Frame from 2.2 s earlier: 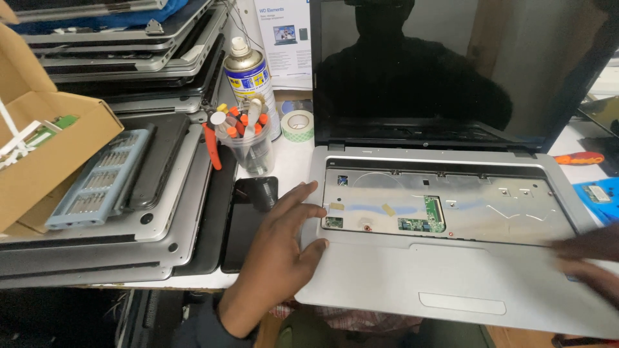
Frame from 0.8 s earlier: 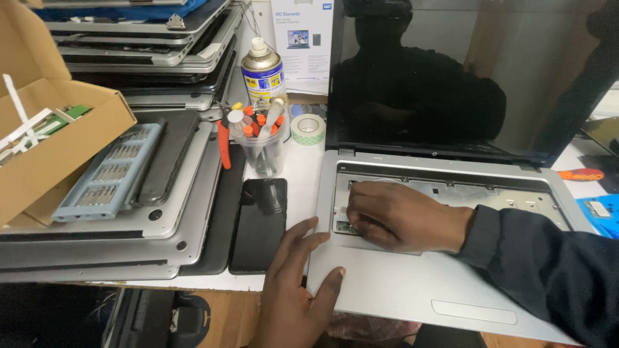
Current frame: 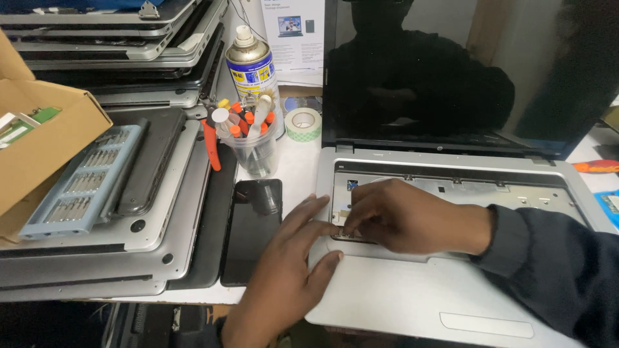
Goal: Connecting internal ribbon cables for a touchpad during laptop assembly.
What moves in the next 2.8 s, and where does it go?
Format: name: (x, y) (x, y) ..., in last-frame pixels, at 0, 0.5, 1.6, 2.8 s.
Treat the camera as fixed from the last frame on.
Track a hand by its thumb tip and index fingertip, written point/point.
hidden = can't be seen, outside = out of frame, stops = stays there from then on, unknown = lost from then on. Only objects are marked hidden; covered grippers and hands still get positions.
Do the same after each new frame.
right hand: (356, 230)/(343, 240) (369, 255)/(340, 240) (374, 239)/(345, 240) (371, 235)/(347, 244)

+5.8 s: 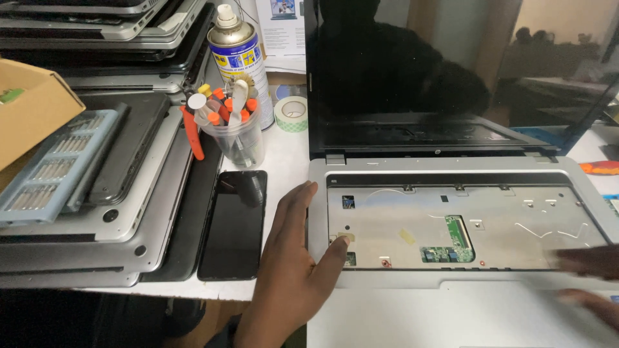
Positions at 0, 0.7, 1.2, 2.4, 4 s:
left hand: (341, 239)/(312, 186) (319, 242)/(309, 201) (320, 241)/(309, 201) (320, 243)/(306, 205) (296, 246)/(284, 208)
right hand: (541, 296)/(530, 258) (374, 218)/(366, 209) (355, 207)/(348, 203) (356, 209)/(342, 205) outside

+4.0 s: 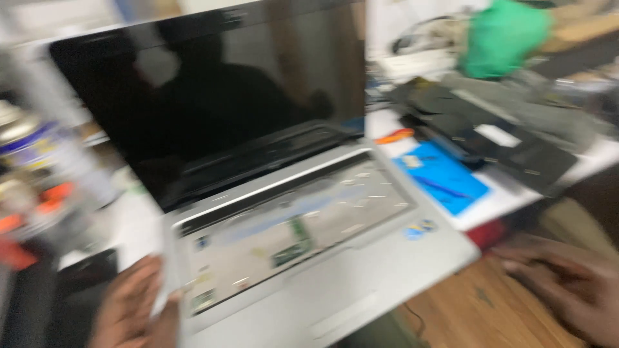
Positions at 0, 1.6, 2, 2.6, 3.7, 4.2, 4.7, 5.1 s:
blue plastic pry tool: (441, 188) hidden (389, 164) (234, 205) (205, 213) (211, 219) stops
left hand: (179, 298)/(153, 267) (170, 295)/(159, 271) (176, 293)/(169, 269) (172, 295)/(168, 271) (168, 297)/(163, 273) stops

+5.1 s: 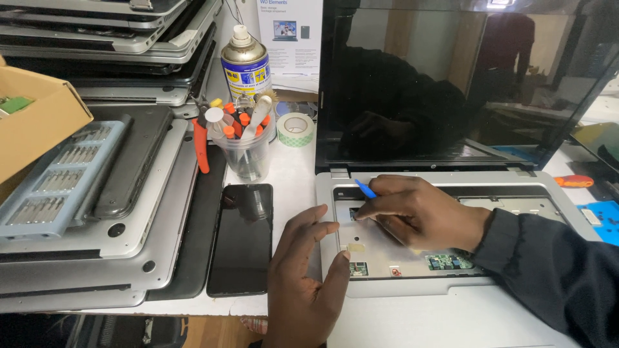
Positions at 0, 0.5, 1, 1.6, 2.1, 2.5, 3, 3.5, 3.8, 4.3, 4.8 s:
blue plastic pry tool: (368, 190) (368, 190) (367, 192) (387, 168) (396, 170) (374, 206) (368, 207) (371, 208) (372, 208) stops
right hand: (374, 216)/(355, 220) (374, 211)/(355, 217) (377, 211)/(356, 218) (383, 189)/(364, 179) (380, 186)/(376, 199) (365, 217)/(351, 216) (363, 208)/(357, 210) (367, 212)/(355, 215) (367, 213)/(352, 213) (367, 208)/(350, 211) (368, 208)/(358, 216)

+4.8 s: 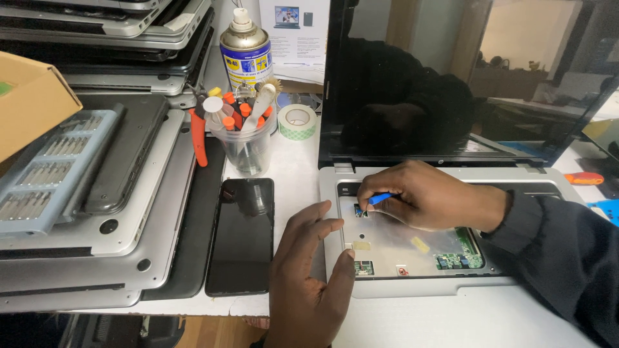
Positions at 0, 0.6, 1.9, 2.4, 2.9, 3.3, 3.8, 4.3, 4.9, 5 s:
blue plastic pry tool: (378, 199) (383, 197) (441, 176) (550, 229) outside (525, 240) outside (601, 285) (568, 274) (525, 258)
left hand: (346, 252)/(345, 225) (345, 253)/(344, 226) (346, 253)/(344, 228) (351, 253)/(347, 227) (355, 253)/(354, 229) (358, 255)/(357, 232) (357, 256)/(355, 234) (347, 214)/(346, 200) (355, 201)/(366, 211) (361, 203)/(365, 215)
right hand: (375, 204)/(364, 212) (373, 205)/(356, 207) (428, 185)/(406, 191) unknown

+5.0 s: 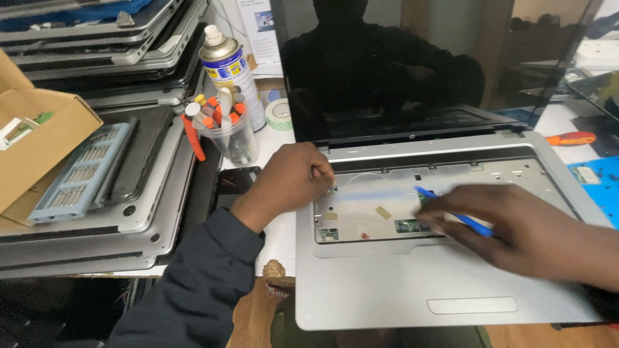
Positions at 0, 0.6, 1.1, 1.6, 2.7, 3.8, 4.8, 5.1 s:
blue plastic pry tool: (456, 213) (346, 170) (342, 168) (345, 168) (349, 166) (348, 167) (417, 176) (602, 235)
left hand: (325, 178)/(329, 189) (315, 188)/(312, 180) (332, 229)/(316, 200) (330, 228)/(315, 200) (330, 228)/(316, 201) (335, 231)/(320, 200) (330, 222)/(320, 187) (337, 215)/(326, 194)
right hand: (443, 229)/(416, 217) (336, 186)/(322, 176) (331, 187)/(320, 174) (334, 188)/(321, 170) (335, 191)/(326, 170) (332, 196)/(326, 174) (395, 198)/(385, 188) (544, 250)/(537, 237)

